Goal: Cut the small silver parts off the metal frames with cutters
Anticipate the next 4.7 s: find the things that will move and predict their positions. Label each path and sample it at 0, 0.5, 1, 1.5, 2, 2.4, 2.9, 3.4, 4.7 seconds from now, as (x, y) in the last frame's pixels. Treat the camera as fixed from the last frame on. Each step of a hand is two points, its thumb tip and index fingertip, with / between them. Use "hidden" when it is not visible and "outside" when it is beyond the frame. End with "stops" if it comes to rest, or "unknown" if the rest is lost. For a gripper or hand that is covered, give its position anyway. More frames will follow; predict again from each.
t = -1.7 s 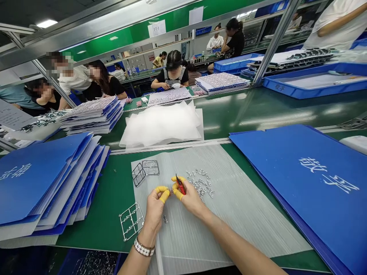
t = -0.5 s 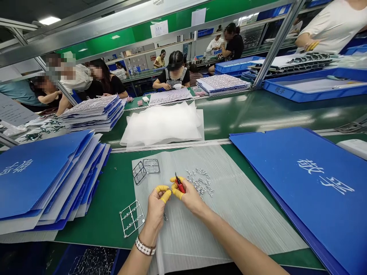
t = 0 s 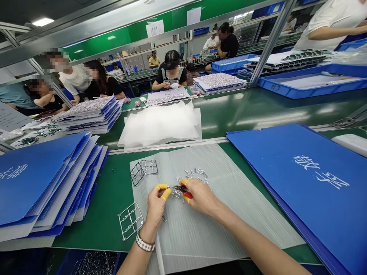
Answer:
red-handled cutters: (183, 191) (186, 196) (189, 192) (176, 203) (179, 201) (184, 197) (184, 193) (192, 187) (143, 169)
small silver part: (164, 218) (164, 218) (164, 217) (164, 216) (162, 203) (171, 196) (175, 196) hidden hidden
left hand: (171, 189)/(169, 187) (173, 195)/(174, 193) (174, 193)/(176, 189) (163, 219)/(167, 212) (161, 205)/(162, 205) (170, 196)/(168, 194) (173, 195)/(173, 194) (134, 208)/(137, 202) unknown
right hand: (186, 194)/(181, 188) (192, 197)/(186, 194) (196, 195)/(190, 191) (179, 206)/(175, 203) (178, 205)/(175, 200) (183, 202)/(180, 197) (176, 197)/(174, 189) (190, 189)/(187, 184) (145, 170)/(143, 168)

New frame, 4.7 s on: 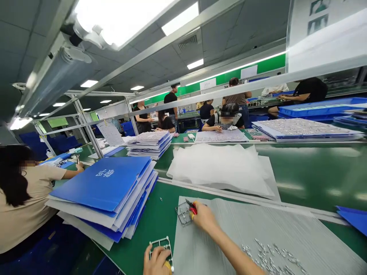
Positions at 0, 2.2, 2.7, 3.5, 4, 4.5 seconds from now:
red-handled cutters: (192, 208) hidden hidden (252, 261) (235, 259) (233, 270)
silver grid frame: hidden hidden hidden (223, 263) (211, 270) (206, 267)

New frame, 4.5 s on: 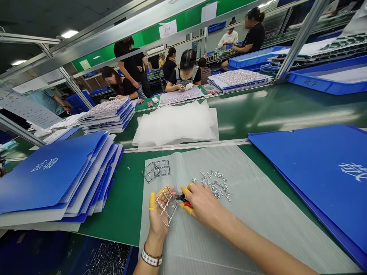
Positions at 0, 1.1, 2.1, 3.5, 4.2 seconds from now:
red-handled cutters: (184, 200) (180, 200) (179, 201) (175, 205) (173, 209)
left hand: (153, 191)/(168, 187) (157, 196)/(172, 189) (148, 194)/(168, 186) (146, 192)/(167, 185) (144, 192)/(163, 183)
right hand: (184, 203)/(186, 199) (180, 203)/(183, 197) (180, 202)/(183, 197) (180, 205)/(180, 202) (181, 211)/(180, 206)

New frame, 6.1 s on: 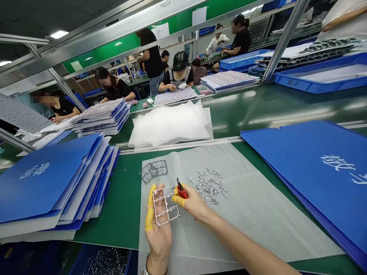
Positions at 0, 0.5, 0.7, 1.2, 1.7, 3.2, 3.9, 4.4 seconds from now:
red-handled cutters: (182, 191) (170, 196) (176, 195) (171, 203) (171, 204) (175, 198) (176, 202) (175, 202)
left hand: (145, 204)/(152, 187) (157, 186)/(175, 189) (149, 188)/(168, 184) (148, 191)/(167, 184) (148, 192)/(165, 183) (149, 194)/(167, 185) (143, 192)/(163, 184) (144, 193)/(165, 186)
right hand: (173, 197)/(177, 196) (174, 197)/(173, 194) (176, 197)/(179, 194) (170, 206)/(175, 201) (170, 207)/(175, 201) (175, 199)/(181, 196) (177, 204)/(182, 199) (179, 204)/(182, 203)

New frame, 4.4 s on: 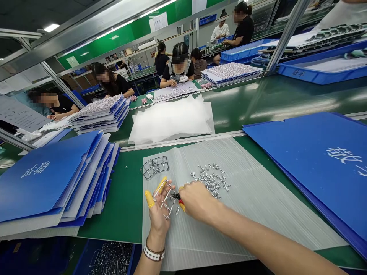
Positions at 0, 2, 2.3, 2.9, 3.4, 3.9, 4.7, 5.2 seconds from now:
red-handled cutters: (178, 198) (172, 198) (173, 197) (197, 185) (198, 183) (194, 187) (193, 190) (199, 185)
silver grid frame: (165, 199) outside stops
right hand: (182, 200)/(184, 199) (180, 197)/(172, 196) (179, 197)/(172, 195) (191, 191)/(189, 185) (190, 189)/(191, 183) (185, 191)/(185, 186) (184, 192)/(184, 186) (196, 187)/(192, 181)

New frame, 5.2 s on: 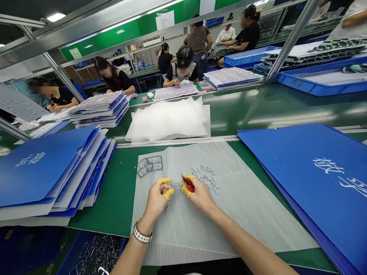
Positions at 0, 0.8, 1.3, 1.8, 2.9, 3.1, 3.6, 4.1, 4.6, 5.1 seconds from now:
red-handled cutters: (189, 184) (167, 199) (176, 190) (178, 191) (186, 183) (193, 181) (203, 188) (208, 199) (226, 213) (196, 200)
silver grid frame: (143, 167) (143, 167) (143, 167) (143, 167) (143, 167) (143, 167) (144, 168) (146, 166) (128, 180) (163, 196)
small silver part: (166, 210) (160, 212) (159, 201) (171, 189) hidden hidden hidden hidden hidden hidden
left hand: (171, 189)/(170, 181) (160, 210)/(163, 212) (160, 202)/(157, 203) (164, 193)/(163, 190) (169, 189)/(168, 188) (172, 187)/(171, 186) (159, 170)/(161, 167) (148, 173)/(144, 157) (122, 169)/(130, 162) (147, 181)/(163, 176)
right hand: (185, 186)/(183, 180) (172, 200)/(170, 197) (175, 194)/(172, 188) (171, 193)/(170, 186) (182, 185)/(181, 178) (189, 182)/(187, 177) (193, 186)/(191, 182) (203, 199)/(198, 187) (223, 215)/(216, 197) (189, 199)/(187, 189)

